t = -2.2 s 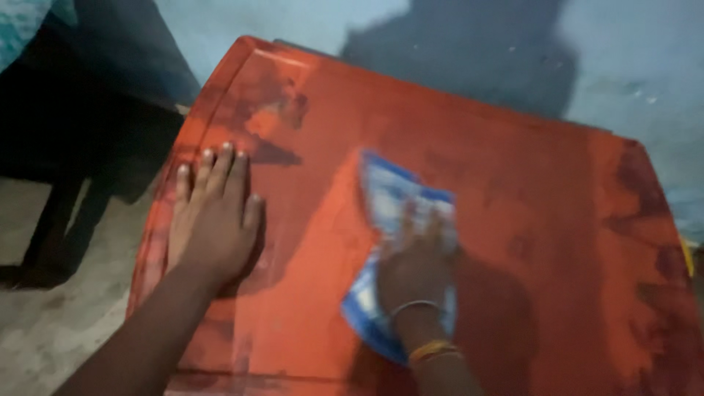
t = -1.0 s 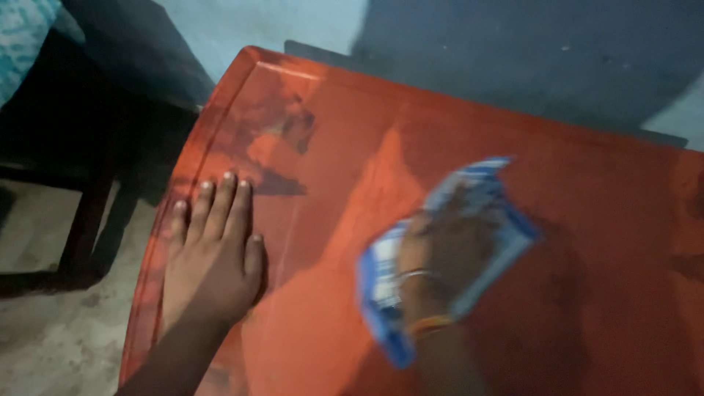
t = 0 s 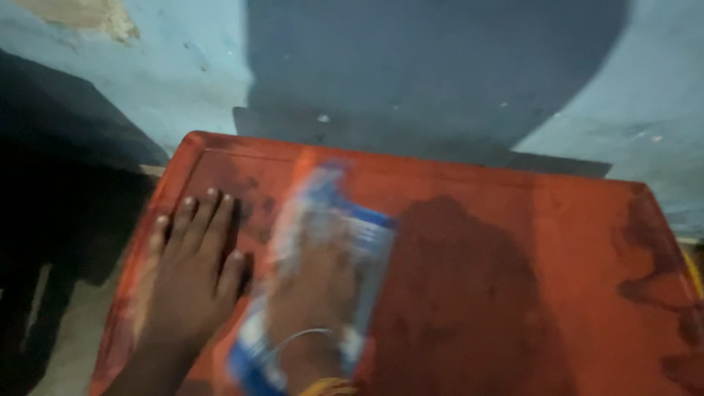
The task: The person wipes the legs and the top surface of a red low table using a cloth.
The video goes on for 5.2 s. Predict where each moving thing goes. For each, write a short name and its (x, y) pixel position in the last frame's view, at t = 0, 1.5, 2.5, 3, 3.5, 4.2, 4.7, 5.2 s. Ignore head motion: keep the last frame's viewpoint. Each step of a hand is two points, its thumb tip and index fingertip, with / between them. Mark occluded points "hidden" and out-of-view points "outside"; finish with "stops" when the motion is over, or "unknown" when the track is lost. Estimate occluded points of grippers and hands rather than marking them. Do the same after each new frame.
blue and white checked cloth: (316, 280) (354, 281) (364, 387) (590, 339) (525, 289) (501, 282) (597, 279) (549, 336)
left hand: (238, 251)/(222, 199) (259, 236)/(236, 189) (324, 304)/(311, 258) (420, 267)/(406, 222) (419, 281)/(410, 233) (420, 286)/(409, 238) (486, 258)/(466, 217) (511, 263)/(508, 221)
right hand: (277, 268)/(312, 214) (330, 249)/(373, 209) (344, 362)/(360, 305) (579, 299)/(629, 296) (505, 272)/(518, 228) (483, 270)/(490, 225) (583, 250)/(616, 225) (521, 336)/(536, 278)

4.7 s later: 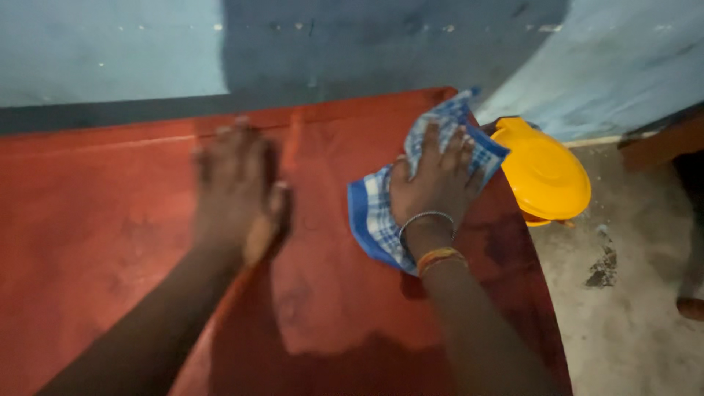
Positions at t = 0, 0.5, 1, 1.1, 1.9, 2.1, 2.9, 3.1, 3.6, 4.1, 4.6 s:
blue and white checked cloth: (424, 187) (355, 258) (379, 210) (353, 244) (294, 317) (363, 320) (282, 335) (193, 328) (105, 337) outside outside
left hand: (280, 182)/(252, 139) (316, 185)/(308, 136) (318, 186)/(311, 139) (317, 186)/(313, 142) (289, 199)/(286, 158) (206, 252)/(195, 205) (38, 296)/(26, 237) outside outside outside outside
right hand: (402, 156)/(436, 121) (322, 264)/(333, 195) (357, 192)/(386, 144) (319, 224)/(342, 164) (278, 306)/(296, 253) (343, 288)/(376, 234) (256, 296)/(301, 252) (170, 292)/(233, 257) (85, 309)/(108, 244) outside outside

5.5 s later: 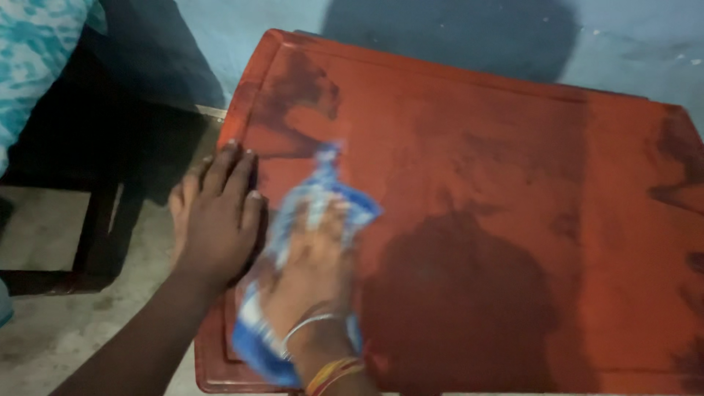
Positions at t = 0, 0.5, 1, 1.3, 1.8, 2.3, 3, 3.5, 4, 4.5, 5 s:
blue and white checked cloth: (306, 273) (484, 285) (350, 288) (526, 283) (485, 201) (534, 197) (582, 200) (516, 210) (496, 211) (605, 251) (497, 251)
left hand: (253, 195)/(242, 152) (252, 196)/(240, 152) (290, 235)/(267, 186) (388, 210)/(371, 161) (447, 170)/(437, 131) (442, 176)/(436, 131) (437, 176)/(436, 132) (440, 173)/(442, 136) (445, 174)/(444, 136) (446, 169)/(444, 130) (451, 192)/(442, 155)
right hand: (271, 261)/(309, 202) (459, 254)/(493, 216) (321, 278)/(343, 217) (508, 242)/(544, 214) (467, 190)/(481, 145) (512, 170)/(548, 149) (568, 169)/(609, 162) (503, 204)/(512, 170) (477, 189)/(503, 158) (578, 214)/(609, 196) (480, 246)/(495, 201)

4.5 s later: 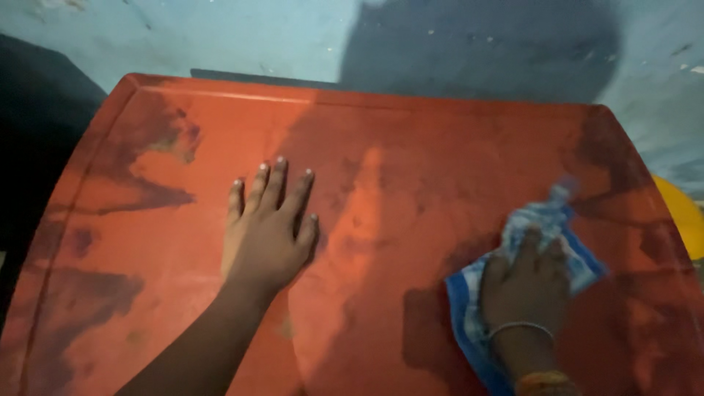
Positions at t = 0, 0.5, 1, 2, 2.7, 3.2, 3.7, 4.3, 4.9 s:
blue and white checked cloth: (523, 288) (372, 309) (528, 322) (533, 268) (518, 190) (592, 179) (614, 227) (637, 263) (589, 208)
left hand: (307, 215)/(303, 169) (316, 242)/(304, 198) (354, 262)/(337, 213) (491, 193)/(465, 151) (488, 185)/(462, 147) (479, 189)/(459, 149) (483, 190)/(465, 148) (573, 207)/(552, 169) (583, 211)/(560, 173)
right hand: (487, 244)/(525, 217) (352, 305)/(367, 247) (510, 267)/(559, 247) (503, 250)/(530, 202) (491, 178)/(507, 133) (572, 158)/(609, 129) (582, 226)/(596, 175) (619, 239)/(642, 200) (594, 157)/(591, 145)

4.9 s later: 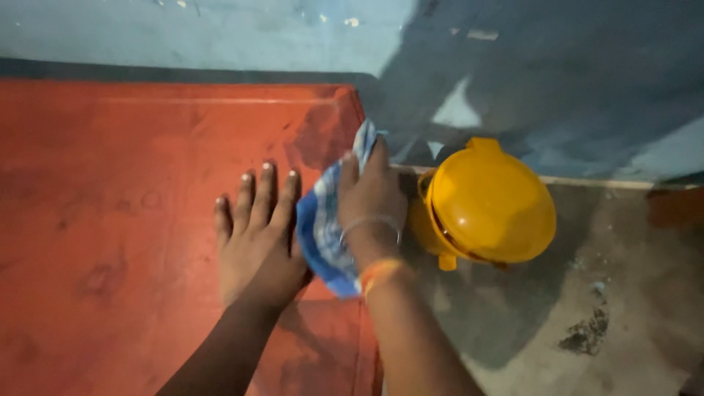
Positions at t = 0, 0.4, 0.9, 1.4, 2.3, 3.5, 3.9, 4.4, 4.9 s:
blue and white checked cloth: (341, 215) (351, 293) (331, 215) (333, 257) (329, 214) (318, 249) (326, 198) (338, 202) (352, 243)
left hand: (305, 220)/(290, 170) (304, 219)/(291, 169) (294, 220)/(281, 172) (290, 221)/(275, 172) (278, 214)/(268, 172) (271, 229)/(259, 178) (281, 231)/(268, 180) (288, 219)/(275, 172) (289, 245)/(284, 197)
right hand: (346, 152)/(372, 135) (351, 254)/(399, 219) (332, 150)/(365, 142) (313, 235)/(346, 190) (316, 225)/(315, 175) (290, 253)/(310, 201) (302, 200)/(320, 147) (320, 196)/(347, 149) (328, 240)/(366, 192)

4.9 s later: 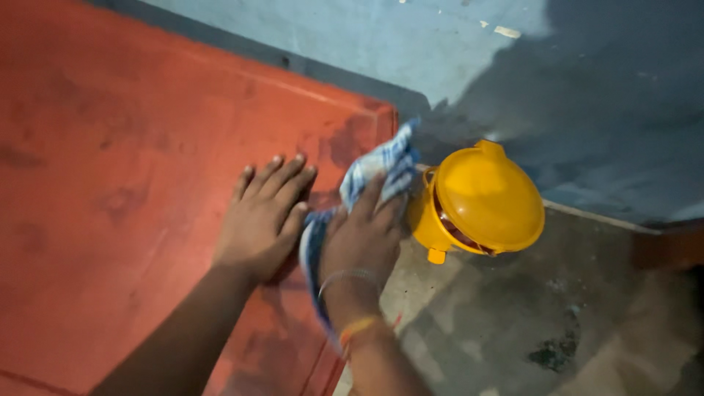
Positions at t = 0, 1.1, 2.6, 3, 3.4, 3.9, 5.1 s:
blue and white checked cloth: (357, 220) (353, 168) (217, 81) (315, 106) (155, 53) (308, 109) (223, 98)
left hand: (302, 208)/(306, 165) (335, 160)/(321, 115) (201, 16)/(211, 22) outside/(142, 9) outside outside outside
right hand: (337, 213)/(380, 176) (323, 181)/(345, 128) (204, 34)/(224, 32) (314, 70)/(343, 67) (157, 6)/(190, 12) (307, 71)/(333, 74) (217, 57)/(256, 53)

